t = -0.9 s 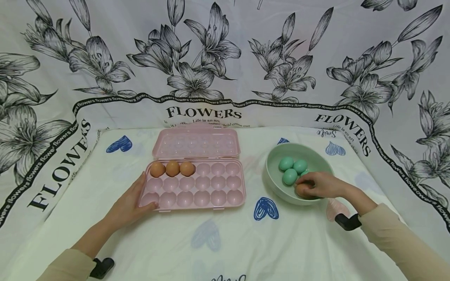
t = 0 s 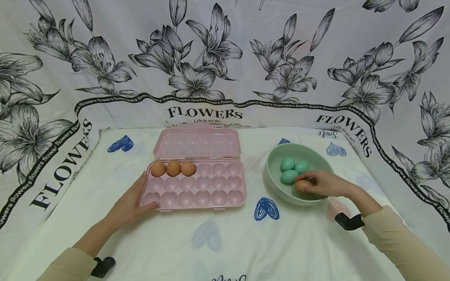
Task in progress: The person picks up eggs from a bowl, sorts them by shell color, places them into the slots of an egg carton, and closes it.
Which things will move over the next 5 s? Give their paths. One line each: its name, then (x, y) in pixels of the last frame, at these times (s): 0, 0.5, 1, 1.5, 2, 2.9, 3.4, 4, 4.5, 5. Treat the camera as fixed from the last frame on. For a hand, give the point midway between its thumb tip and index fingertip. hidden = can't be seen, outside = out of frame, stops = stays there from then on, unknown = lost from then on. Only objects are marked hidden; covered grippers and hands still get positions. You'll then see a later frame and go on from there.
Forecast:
brown egg: (304, 187) (300, 175) (288, 164) (265, 155) (240, 155) (211, 162) (204, 166) stops
right hand: (294, 186) (291, 173) (280, 161) (257, 153) (232, 154) (202, 163) (197, 165) (197, 166) (197, 167) (204, 163)

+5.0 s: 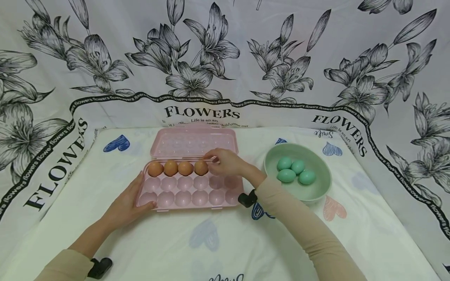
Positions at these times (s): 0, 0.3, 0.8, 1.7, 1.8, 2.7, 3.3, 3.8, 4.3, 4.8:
green egg: (286, 176) (286, 176) (286, 176) (286, 176) (286, 176) (285, 174) (283, 175) (283, 170) (282, 162) (269, 155)
right hand: (201, 163) (213, 155) (241, 145) (274, 160) (275, 161) (277, 171) (275, 174) (274, 169) (272, 159) (260, 152)

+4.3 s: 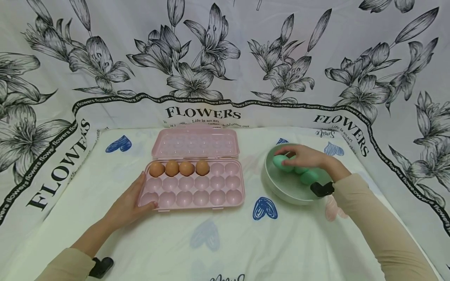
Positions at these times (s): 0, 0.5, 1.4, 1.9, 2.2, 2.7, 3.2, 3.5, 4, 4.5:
green egg: (283, 162) (270, 155) (226, 158) (200, 164) (185, 170) (169, 176) (158, 179) (154, 181) stops
right hand: (273, 159) (261, 153) (217, 157) (190, 164) (176, 170) (159, 176) (148, 181) (144, 183) stops

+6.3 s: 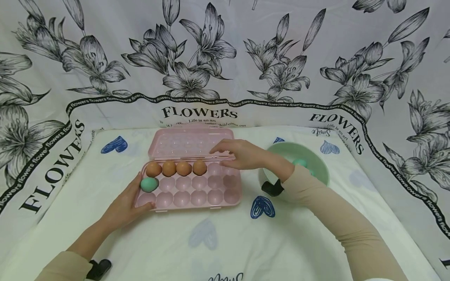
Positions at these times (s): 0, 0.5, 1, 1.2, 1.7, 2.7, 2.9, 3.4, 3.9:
green egg: (281, 183) (281, 183) (281, 183) (281, 183) (284, 183) (284, 185) (284, 184) (284, 170) (273, 162)
right hand: (210, 160) (247, 160) (267, 168) (272, 173) (275, 181) (278, 187) (279, 185) (280, 170) (269, 161)

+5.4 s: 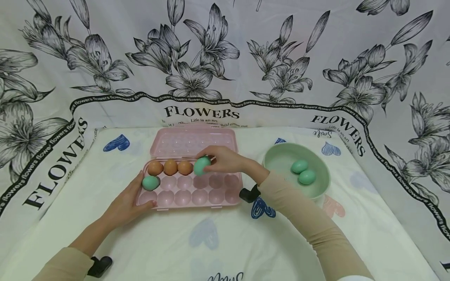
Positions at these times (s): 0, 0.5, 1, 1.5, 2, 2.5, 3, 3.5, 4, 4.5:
green egg: (202, 165) (181, 171) (168, 175) (167, 180) stops
right hand: (194, 166) (173, 171) (158, 175) (157, 179) (157, 181) (157, 181) (170, 173) (195, 159) (233, 147) (272, 144)

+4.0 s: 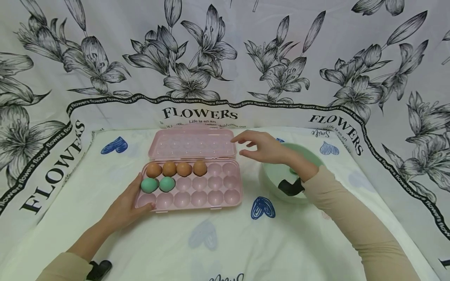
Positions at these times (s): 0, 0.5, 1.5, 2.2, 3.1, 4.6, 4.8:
green egg: (305, 177) (305, 177) (305, 177) (296, 180) (291, 182) (268, 160) (257, 157)
right hand: (231, 148) (271, 144) (294, 169) (291, 177) (283, 181) (260, 158) (249, 156)

